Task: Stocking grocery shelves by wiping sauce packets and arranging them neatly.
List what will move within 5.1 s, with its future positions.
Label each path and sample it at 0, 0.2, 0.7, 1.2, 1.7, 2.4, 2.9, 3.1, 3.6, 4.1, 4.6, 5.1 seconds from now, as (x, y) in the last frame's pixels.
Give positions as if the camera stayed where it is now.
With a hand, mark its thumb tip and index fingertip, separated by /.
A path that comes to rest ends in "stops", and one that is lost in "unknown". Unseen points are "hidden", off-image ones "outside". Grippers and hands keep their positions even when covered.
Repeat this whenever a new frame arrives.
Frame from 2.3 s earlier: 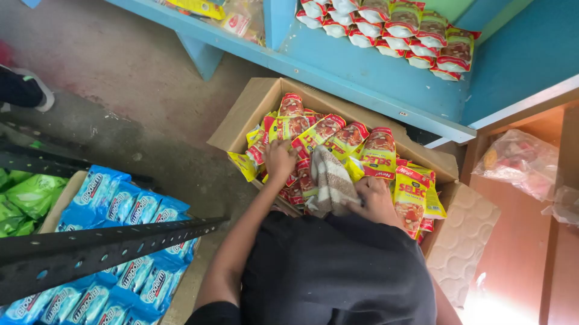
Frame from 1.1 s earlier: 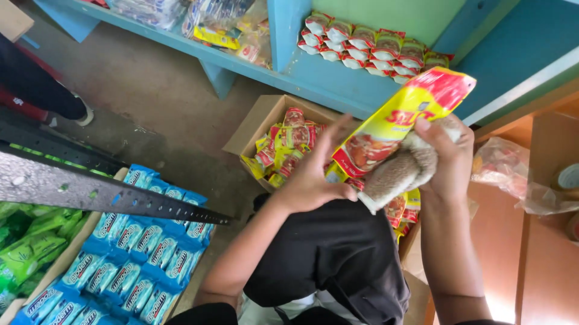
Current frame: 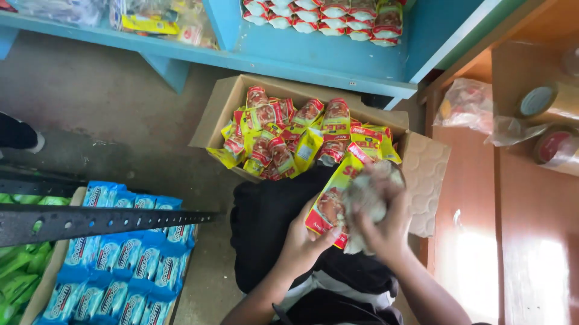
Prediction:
yellow and red soy sauce pouch: (337, 197) (335, 199) (341, 205) (344, 203) (302, 149) (286, 74) (290, 111) (289, 108) (293, 101) (289, 127) (304, 125) (302, 117)
brown and white striped cloth: (367, 200) (367, 205) (376, 200) (378, 193) (372, 152) (364, 45) (323, 123) (322, 132) (315, 134) (316, 127) (334, 100) (349, 84)
left hand: (341, 233)/(329, 194) (339, 234)/(329, 198) (341, 242)/(327, 204) (344, 242)/(334, 207) (297, 200)/(281, 158) (293, 99)/(286, 76) (306, 134)/(289, 77) (308, 139)/(289, 84) (308, 145)/(291, 79) (308, 146)/(307, 112) (316, 148)/(317, 117) (314, 141)/(310, 112)
right hand: (347, 205)/(373, 181) (350, 211)/(365, 192) (362, 182)/(368, 163) (373, 173)/(377, 163) (383, 111)/(381, 99) (353, 5)/outside (305, 107)/(297, 88) (297, 120)/(289, 110) (297, 141)/(278, 118) (305, 108)/(292, 88) (322, 80)/(322, 56) (341, 54)/(355, 33)

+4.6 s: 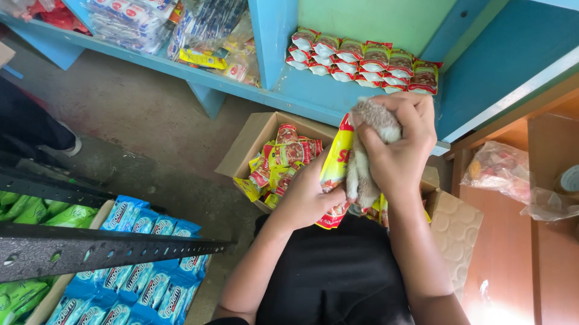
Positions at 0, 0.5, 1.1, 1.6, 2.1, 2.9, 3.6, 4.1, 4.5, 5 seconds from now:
yellow and red soy sauce pouch: (337, 167) (337, 159) (313, 156) (322, 161) (314, 155) (301, 152) (301, 152) (293, 147) (283, 141) (273, 141)
brown and white striped cloth: (371, 149) (387, 136) (343, 179) (359, 160) (359, 175) (373, 202) (362, 179) (363, 185) (357, 190) (338, 183)
left hand: (347, 191)/(351, 162) (346, 184)/(345, 156) (324, 168)/(330, 149) (331, 165)/(337, 147) (289, 139)/(308, 136) (270, 138)/(293, 132) (273, 134)/(298, 129) (262, 134)/(289, 124) (250, 142)/(281, 127) (240, 144)/(271, 126)
right hand: (362, 130)/(366, 110) (383, 108)/(399, 93) (328, 159)/(327, 140) (346, 131)/(355, 116) (342, 161)/(340, 144) (355, 200)/(344, 181) (349, 173)/(343, 156) (348, 180)/(339, 161) (339, 174)/(336, 152) (323, 183)/(315, 167)

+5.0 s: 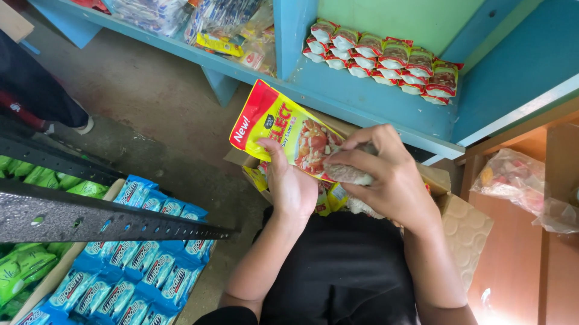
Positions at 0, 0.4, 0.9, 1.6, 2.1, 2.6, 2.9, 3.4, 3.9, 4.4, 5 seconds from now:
yellow and red soy sauce pouch: (289, 134) (296, 142) (300, 147) (283, 137) (283, 130) (273, 135) (285, 135) (280, 140) (276, 135) (321, 132) (317, 131)
brown and white striped cloth: (355, 181) (381, 181) (341, 196) (352, 193) (369, 179) (328, 202) (341, 203) (347, 203) (354, 172) (354, 191) (373, 188)
left hand: (256, 134)/(287, 118) (252, 133)/(291, 111) (266, 131)/(297, 119) (308, 155)/(290, 110) (286, 140)/(283, 111) (295, 143)/(284, 112) (306, 140)/(301, 114) (308, 144)/(294, 117) (306, 158)/(292, 126) (324, 159)/(295, 101) (328, 167)/(325, 136)
right hand: (339, 179)/(332, 162) (365, 156)/(384, 134) (325, 193)/(318, 175) (337, 172)/(341, 157) (371, 164)/(375, 143) (326, 196)/(307, 180) (342, 182)/(326, 162) (336, 193)/(323, 181) (360, 151)/(352, 133) (338, 166)/(334, 132) (356, 151)/(359, 135)

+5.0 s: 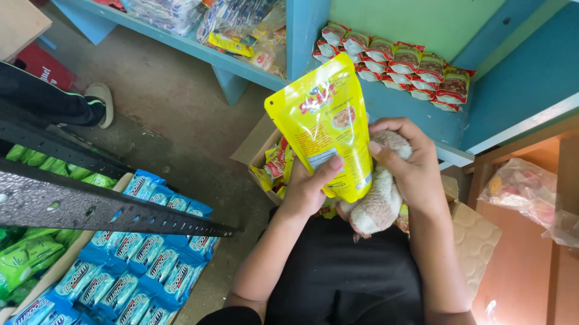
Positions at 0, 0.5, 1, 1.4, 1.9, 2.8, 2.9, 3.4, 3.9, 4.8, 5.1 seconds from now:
yellow and red soy sauce pouch: (326, 129) (350, 153) (361, 154) (369, 168) (355, 163) (350, 162) (346, 164) (355, 170) (362, 175) (365, 169) (361, 171)
brown and white striped cloth: (380, 188) (382, 176) (380, 193) (394, 179) (425, 161) (394, 212) (391, 207) (398, 188) (394, 186) stops
left hand: (336, 165)/(333, 134) (352, 187)/(360, 149) (362, 191)/(368, 159) (368, 197)/(376, 150) (355, 185)/(361, 158) (341, 174)/(352, 152) (338, 173)/(350, 151) (354, 188)/(367, 167) (362, 191)/(378, 161) (365, 184)/(382, 151) (363, 185)/(380, 152)
right hand: (364, 150)/(368, 134) (353, 183)/(352, 162) (363, 177)/(356, 156) (391, 157)/(395, 140) (441, 137)/(463, 117) (381, 199)/(372, 169) (386, 191)/(381, 159) (395, 168)/(402, 138) (388, 170)/(396, 144) (391, 150)/(401, 133) (372, 165)/(387, 146)

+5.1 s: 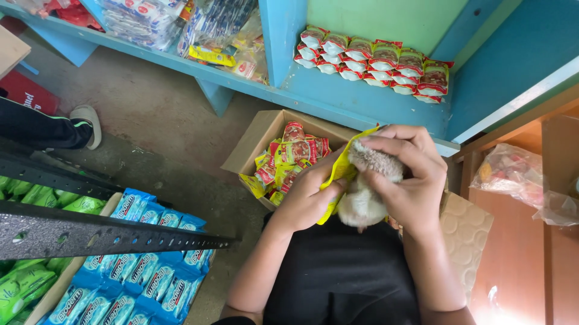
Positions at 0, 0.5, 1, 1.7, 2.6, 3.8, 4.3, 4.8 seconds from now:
yellow and red soy sauce pouch: (342, 170) (302, 149) (289, 147) (267, 143) (314, 161) (326, 180) (318, 177) (323, 179)
brown and white striped cloth: (369, 182) (370, 216) (358, 199) (363, 216) (340, 200) stops
left hand: (345, 183)/(359, 150) (283, 134)/(300, 126) (269, 133)/(284, 128) (244, 138)/(257, 128) (287, 137)/(314, 138) (308, 157)/(325, 149) (296, 151)/(309, 158) (302, 151)/(314, 153)
right hand: (351, 164)/(363, 143) (351, 200)/(339, 181) (340, 189)/(333, 166) (341, 189)/(329, 174) (340, 181)/(335, 182) (329, 198)/(347, 185) (330, 192)/(350, 194) (332, 180)/(337, 171)

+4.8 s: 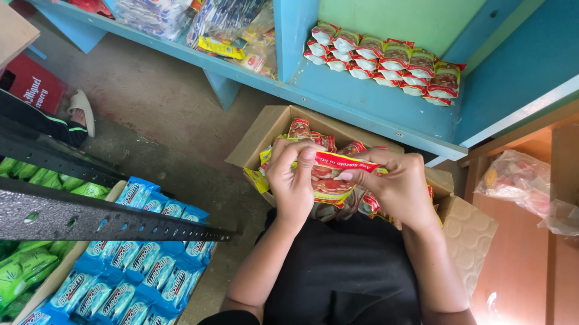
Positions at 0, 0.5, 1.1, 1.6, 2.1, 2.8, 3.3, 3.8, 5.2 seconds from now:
yellow and red soy sauce pouch: (333, 176) (396, 118) (349, 149) (347, 147) (342, 166) (481, 87) (467, 71) (469, 74) (464, 73)
left hand: (313, 147)/(325, 150) (325, 147)/(339, 118) (297, 138)/(316, 125) (294, 128)/(313, 120) (316, 136)/(319, 140) (346, 134)/(350, 108) (333, 140)/(347, 109) stops
right hand: (341, 178)/(346, 168) (442, 124)/(441, 129) (402, 121)/(384, 129) (388, 120)/(383, 131) (370, 170)/(364, 164) (501, 86)/(502, 88) (464, 78)/(485, 61) (457, 100)/(459, 75) (452, 103)/(456, 74)

